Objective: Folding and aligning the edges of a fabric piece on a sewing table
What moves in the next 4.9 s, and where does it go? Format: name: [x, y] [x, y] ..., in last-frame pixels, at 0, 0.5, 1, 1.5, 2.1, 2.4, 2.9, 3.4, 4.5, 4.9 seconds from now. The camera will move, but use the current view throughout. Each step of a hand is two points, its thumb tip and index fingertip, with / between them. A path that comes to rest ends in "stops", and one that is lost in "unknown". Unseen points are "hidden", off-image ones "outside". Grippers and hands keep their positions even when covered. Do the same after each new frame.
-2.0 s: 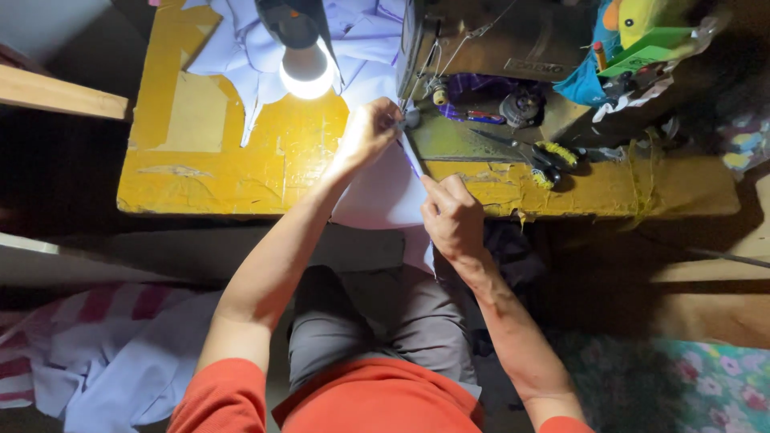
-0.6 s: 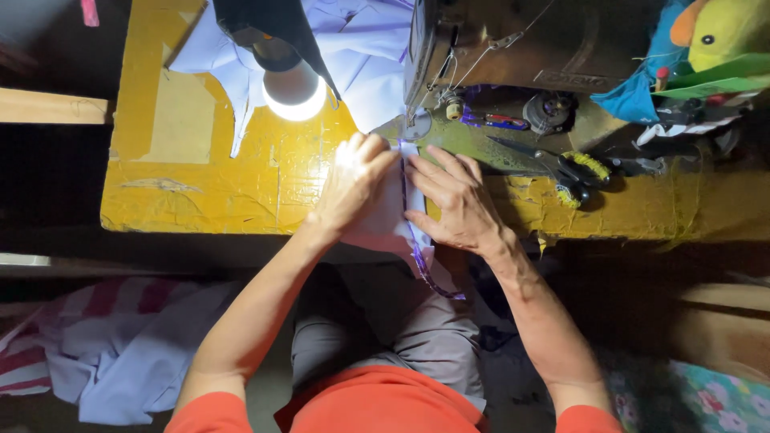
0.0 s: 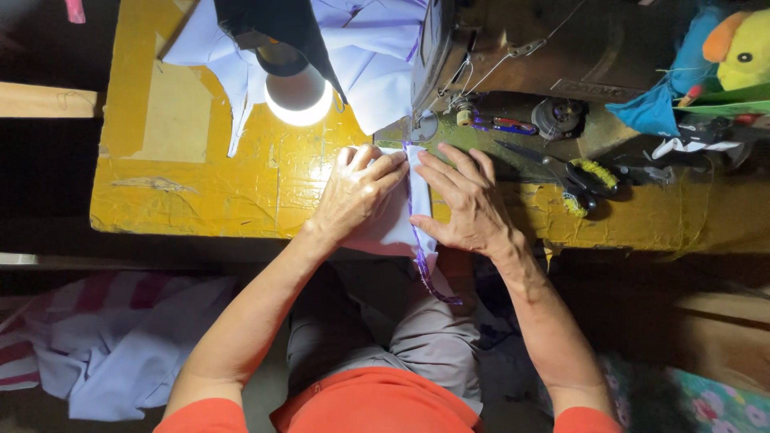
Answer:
lavender fabric piece with purple trim: [393, 214] [397, 213] [397, 213] [398, 212] [398, 213] [399, 213] [397, 212] [392, 210] [396, 205] [391, 188]
left hand: [396, 179]/[405, 173] [394, 180]/[407, 166] [394, 181]/[409, 164] [391, 180]/[406, 169] [393, 182]/[410, 166] [393, 182]/[412, 165] [393, 179]/[413, 162] [395, 162]/[416, 148] [388, 151]/[408, 131] [387, 224]/[370, 183]
right hand: [412, 220]/[417, 170] [410, 218]/[416, 168] [411, 217]/[419, 166] [411, 217]/[420, 166] [412, 216]/[422, 167] [412, 217]/[422, 167] [413, 216]/[423, 165] [414, 198]/[425, 150] [420, 191]/[426, 144] [406, 232]/[427, 229]

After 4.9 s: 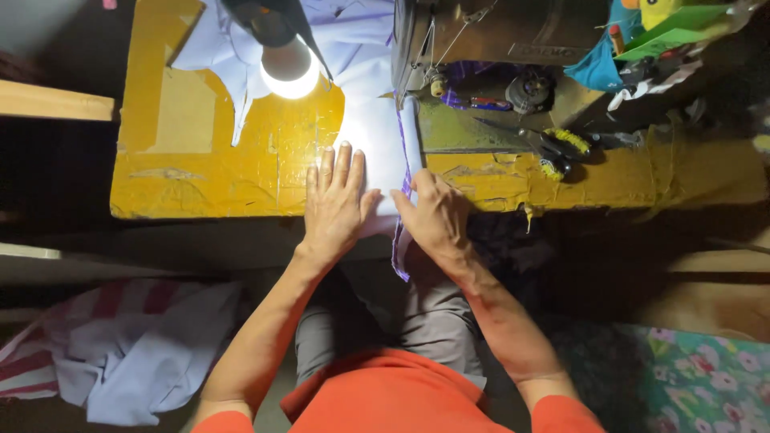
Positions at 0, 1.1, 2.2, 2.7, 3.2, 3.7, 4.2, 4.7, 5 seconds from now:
lavender fabric piece with purple trim: [379, 156] [380, 151] [376, 177] [380, 185] [380, 176] [375, 172] [359, 169] stops
left hand: [378, 190]/[360, 154] [384, 178]/[390, 172] [386, 168]/[401, 159] [380, 173]/[402, 151] [376, 162]/[400, 142] [376, 141]/[389, 121] [408, 248]/[400, 252] [403, 228]/[389, 240] [396, 250]/[388, 250]
right hand: [395, 195]/[415, 191] [411, 202]/[409, 202] [402, 169]/[401, 149] [409, 179]/[407, 155] [406, 175]/[404, 148] [406, 159]/[404, 133] [403, 200]/[404, 207] [412, 259]/[406, 255] [422, 256]/[418, 255]

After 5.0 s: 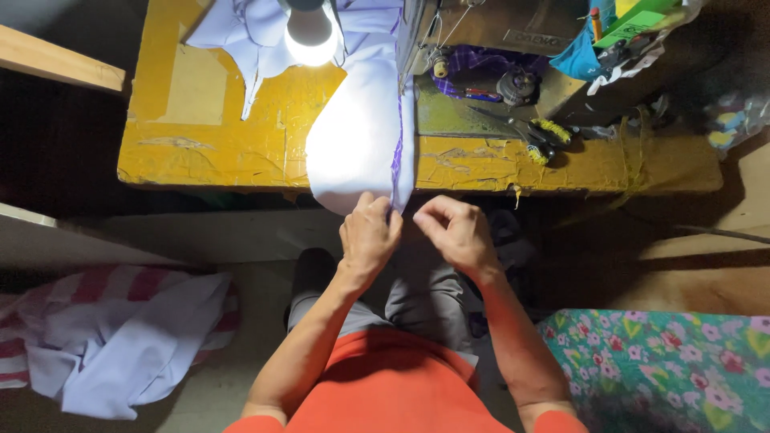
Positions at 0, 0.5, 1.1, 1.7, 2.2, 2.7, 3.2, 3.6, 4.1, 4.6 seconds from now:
lavender fabric piece with purple trim: [363, 142] [361, 145] [370, 141] [370, 146] [372, 148] [374, 142] [372, 142] [371, 141] [373, 125] [364, 117]
left hand: [397, 215]/[388, 217] [420, 225]/[408, 247] [379, 148]/[383, 142] [387, 135]/[389, 139] [392, 130]/[393, 133] [388, 64]/[394, 58] [393, 54]/[400, 48] [394, 46]/[392, 49] [374, 58]/[374, 27] [388, 196]/[381, 203]
right hand: [421, 217]/[418, 217] [405, 167]/[411, 160] [404, 182]/[400, 184] [396, 175]/[403, 170] [405, 149]/[406, 125] [406, 144]/[406, 123] [403, 137]/[404, 112] [401, 125]/[402, 102] [405, 124]/[402, 100] [412, 156]/[403, 141]

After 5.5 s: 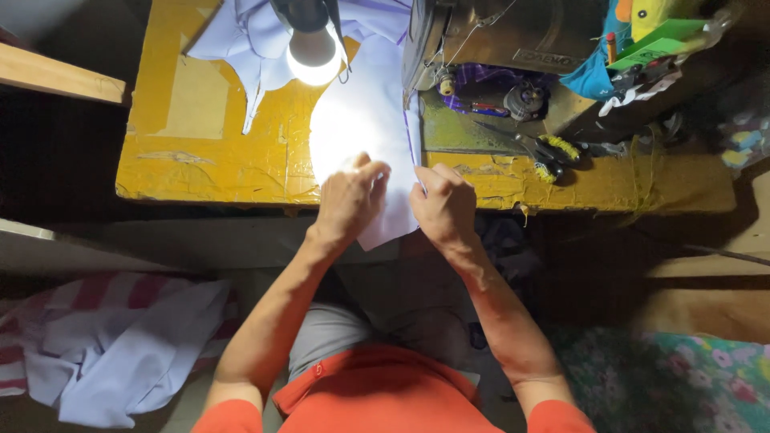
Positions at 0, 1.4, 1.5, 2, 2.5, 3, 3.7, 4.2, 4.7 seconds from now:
lavender fabric piece with purple trim: [368, 135] [378, 150] [382, 148] [376, 141] [374, 126] [369, 112] stops
left hand: [383, 181]/[388, 178] [385, 144]/[389, 144] [382, 113]/[397, 103] [396, 86]/[414, 69] [397, 68]/[407, 56] [385, 155]/[391, 152] [410, 166]/[412, 167] [416, 169]/[410, 171] [417, 164]/[413, 169]
right hand: [423, 187]/[416, 173] [411, 168]/[409, 146] [410, 168]/[408, 147] [410, 162]/[409, 140] [412, 138]/[409, 119] [406, 176]/[407, 155] [421, 173]/[421, 173] stops

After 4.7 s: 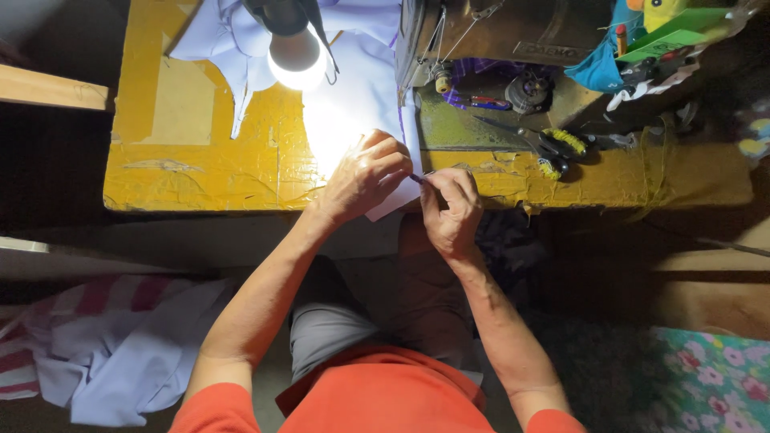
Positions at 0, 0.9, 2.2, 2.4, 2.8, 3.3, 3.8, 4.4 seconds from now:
lavender fabric piece with purple trim: [361, 114] [360, 116] [360, 112] [359, 111] [373, 128] [375, 131] [370, 112] [361, 91]
left hand: [412, 170]/[408, 174] [386, 163]/[391, 141] [383, 160]/[395, 157] [381, 159]/[398, 152] [375, 125]/[391, 121] [394, 88]/[403, 72] [392, 69]/[400, 56] [391, 144]/[403, 139]
right hand: [422, 179]/[423, 180] [419, 190]/[418, 186] [399, 163]/[401, 140] [410, 167]/[409, 144] [409, 169]/[405, 149] [409, 169]/[406, 145] [408, 146]/[404, 123] [410, 169]/[410, 157]

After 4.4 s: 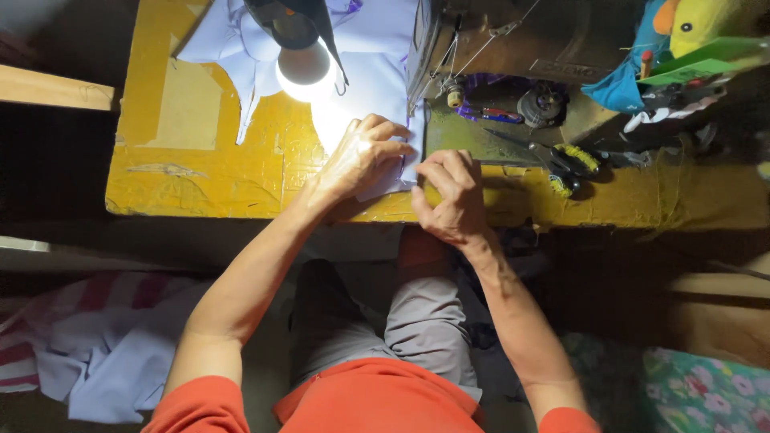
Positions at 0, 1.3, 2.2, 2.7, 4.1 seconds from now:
lavender fabric piece with purple trim: [368, 106] [367, 109] [361, 121] [367, 120] [382, 104]
left hand: [398, 160]/[410, 155] [393, 166]/[404, 158] [384, 187]/[393, 192] [386, 187]/[397, 192] [404, 60]/[411, 56]
right hand: [416, 187]/[416, 175] [421, 176]/[418, 175] [407, 188]/[406, 186] [424, 202]/[407, 188] [424, 160]/[408, 153]

